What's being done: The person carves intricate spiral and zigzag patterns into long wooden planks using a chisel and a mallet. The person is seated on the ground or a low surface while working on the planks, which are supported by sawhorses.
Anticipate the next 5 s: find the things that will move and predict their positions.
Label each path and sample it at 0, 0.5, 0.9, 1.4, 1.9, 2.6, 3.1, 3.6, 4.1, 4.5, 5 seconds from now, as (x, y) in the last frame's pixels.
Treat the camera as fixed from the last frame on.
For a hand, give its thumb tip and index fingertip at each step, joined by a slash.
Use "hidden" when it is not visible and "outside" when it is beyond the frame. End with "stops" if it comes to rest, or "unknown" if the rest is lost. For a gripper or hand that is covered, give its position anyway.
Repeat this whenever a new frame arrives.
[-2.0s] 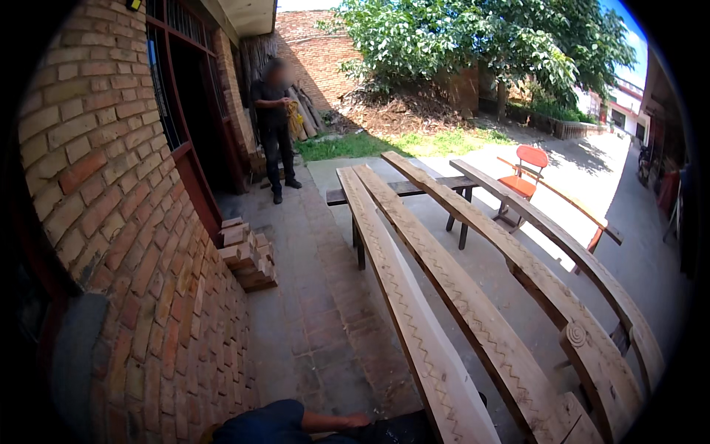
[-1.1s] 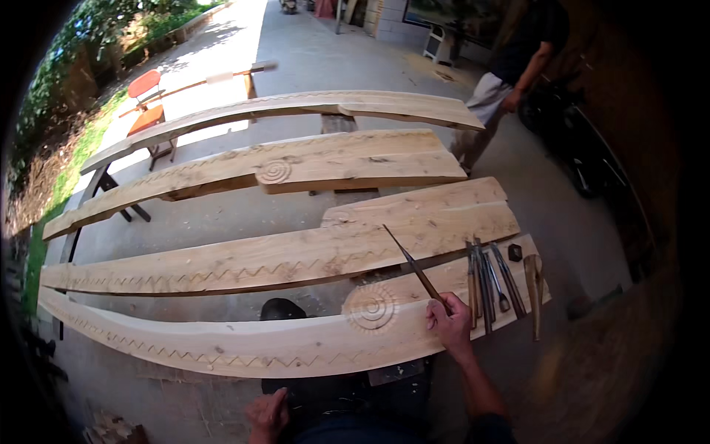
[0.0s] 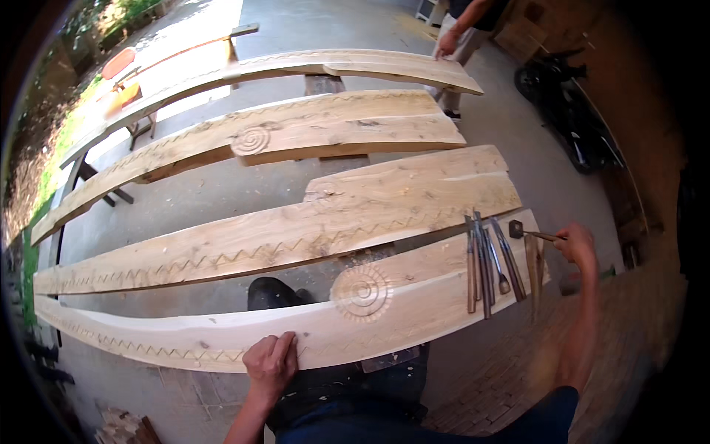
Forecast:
wood-handled carving chisel: (539, 235) hidden hidden hidden hidden hidden hidden hidden (436, 228) (437, 232) hidden
left hand: (294, 342)/(294, 337) (310, 336)/(306, 334) (235, 317)/(219, 308) (232, 318)/(220, 312) (249, 311)/(228, 295) (275, 369)/(245, 362) (295, 364)/(257, 351) (289, 351)/(259, 343) (282, 347)/(273, 340) (277, 345)/(264, 337) (272, 338)/(259, 326)
right hand: (560, 248)/(563, 246) (446, 261)/(445, 262) (426, 267)/(424, 271) (423, 268)/(417, 282) (428, 258)/(425, 271) (427, 257)/(425, 268) (431, 256)/(427, 269) (437, 272)/(425, 276) (440, 261)/(433, 273) (437, 264)/(430, 278) (425, 262)/(416, 274)

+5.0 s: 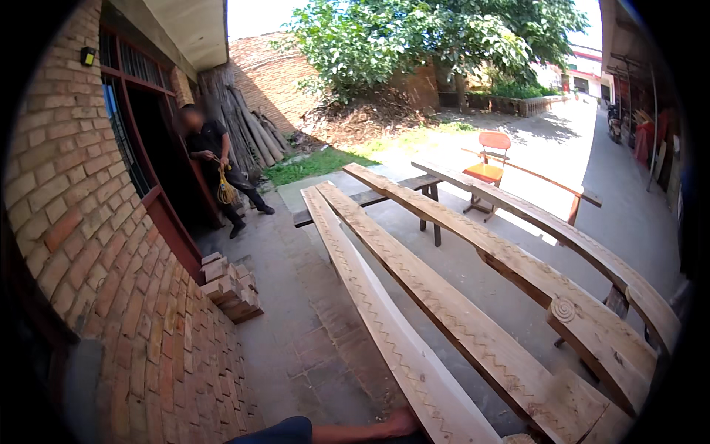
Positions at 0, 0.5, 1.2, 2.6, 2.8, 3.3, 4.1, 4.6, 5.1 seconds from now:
wood-handled carving chisel: hidden hidden outside (572, 437) (571, 438) outside outside outside hidden
left hand: (420, 417)/(423, 404) (418, 417)/(419, 407) outside/(421, 436) outside outside outside outside outside unknown

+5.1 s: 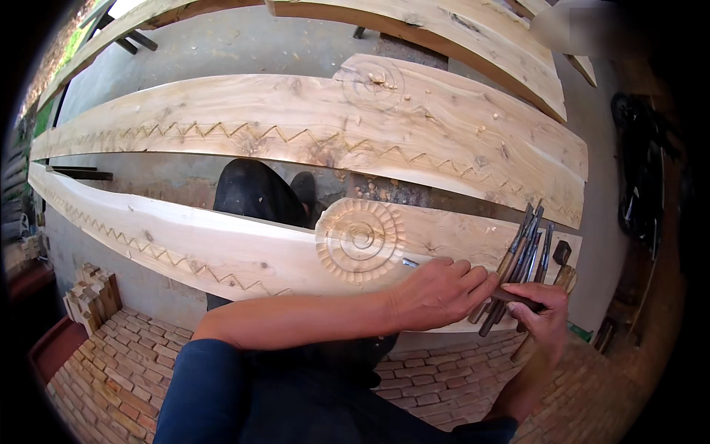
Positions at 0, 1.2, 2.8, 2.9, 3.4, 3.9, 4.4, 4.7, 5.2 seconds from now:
wood-handled carving chisel: (477, 286) (492, 257) (487, 208) (484, 204) (476, 198) (471, 205) (486, 232) (486, 231) (483, 226)
left hand: (470, 299)/(491, 275) (474, 263)/(501, 241) (482, 217)/(496, 190) (482, 214)/(495, 188) (476, 205)/(485, 185) (473, 213)/(481, 196) (472, 243)/(506, 214) (468, 242)/(500, 209) (477, 240)/(500, 206)
right hand: (509, 309)/(508, 285) (553, 256)/(541, 247) (528, 203)/(519, 198) (523, 197)/(515, 192) (514, 188)/(507, 185) (508, 200)/(502, 195) (526, 235)/(520, 227) (526, 231)/(519, 224) (526, 226)/(519, 219)

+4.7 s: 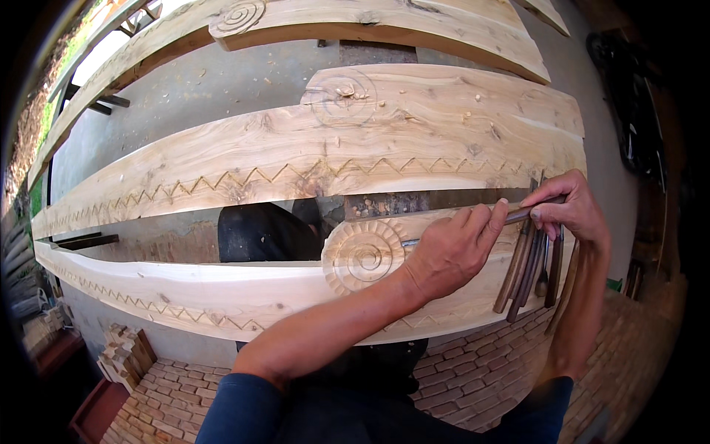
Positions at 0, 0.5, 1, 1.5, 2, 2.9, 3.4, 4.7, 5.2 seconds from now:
wood-handled carving chisel: (494, 222) (490, 218) (481, 212) (476, 213) (481, 228) (488, 222) (488, 236) (489, 233) (478, 244)
left hand: (478, 237)/(504, 197) (487, 233)/(503, 195) (488, 224)/(491, 188) (484, 219)/(484, 201) (485, 238)/(496, 209) (492, 235)/(500, 205) (487, 250)/(505, 217) (491, 249)/(500, 215) (489, 254)/(497, 224)
right hand: (535, 212)/(527, 206) (533, 207)/(526, 202) (521, 197)/(514, 194) (515, 198)/(509, 196) (525, 219)/(517, 214) (532, 212)/(524, 207) (534, 231)/(527, 223) (531, 226)/(524, 221) (522, 240)/(515, 234)

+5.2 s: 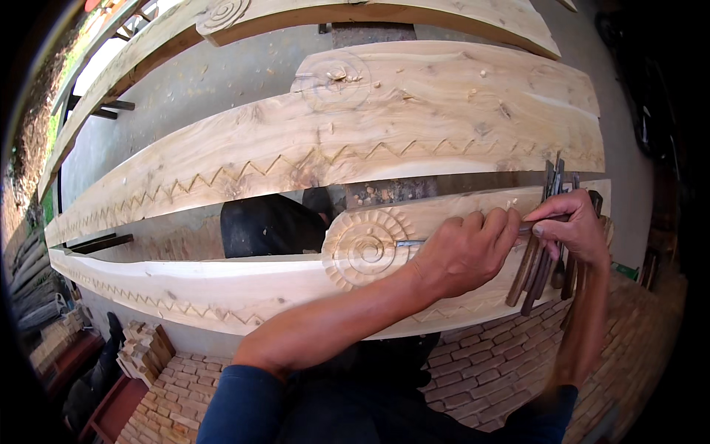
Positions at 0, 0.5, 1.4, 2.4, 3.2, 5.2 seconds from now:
wood-handled carving chisel: (490, 233) (502, 248) (496, 247) (500, 255) (495, 253) (497, 263)
left hand: (502, 244)/(510, 212) (502, 266)/(529, 230) (516, 263)/(519, 229) (500, 269)/(522, 239) (513, 265)/(516, 238) (496, 278)/(507, 253)
right hand: (537, 229)/(531, 222) (549, 248)/(542, 242) (542, 244)/(536, 239) (546, 256)/(539, 251) (539, 254)/(533, 248) (545, 265)/(537, 259)

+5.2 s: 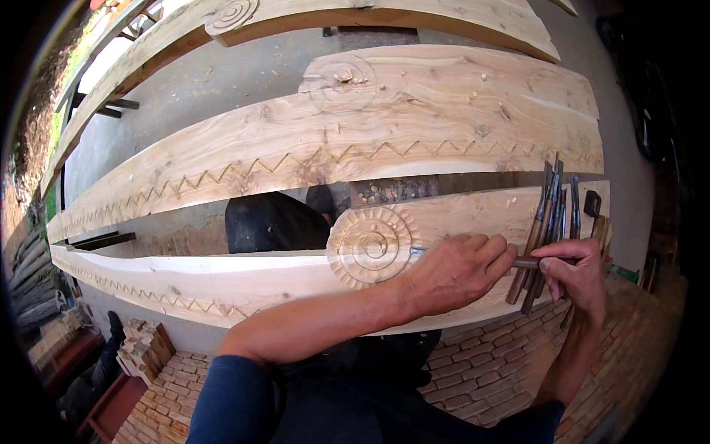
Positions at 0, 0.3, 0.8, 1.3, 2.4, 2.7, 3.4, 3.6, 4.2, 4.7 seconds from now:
wood-handled carving chisel: (497, 260) (494, 251) (511, 300) (626, 245) (523, 165) (488, 146) (475, 160) (472, 164) (460, 177) (491, 275)
left hand: (496, 274)/(506, 250) (499, 264)/(501, 245) (487, 310)/(515, 286) (387, 294)/(392, 274) (391, 292)/(385, 261) (381, 300)/(386, 271) (372, 339)/(371, 323) (372, 341)/(369, 324) (400, 348)/(418, 328) (494, 297)/(520, 269)
right hand: (543, 261)/(536, 255) (538, 249)/(531, 246) (555, 303)/(553, 292) (644, 270)/(640, 270) (558, 219)/(557, 206) (511, 208)/(500, 201) (444, 195)/(458, 154) (439, 199)/(450, 159) (467, 234)/(461, 219) (524, 302)/(524, 279)

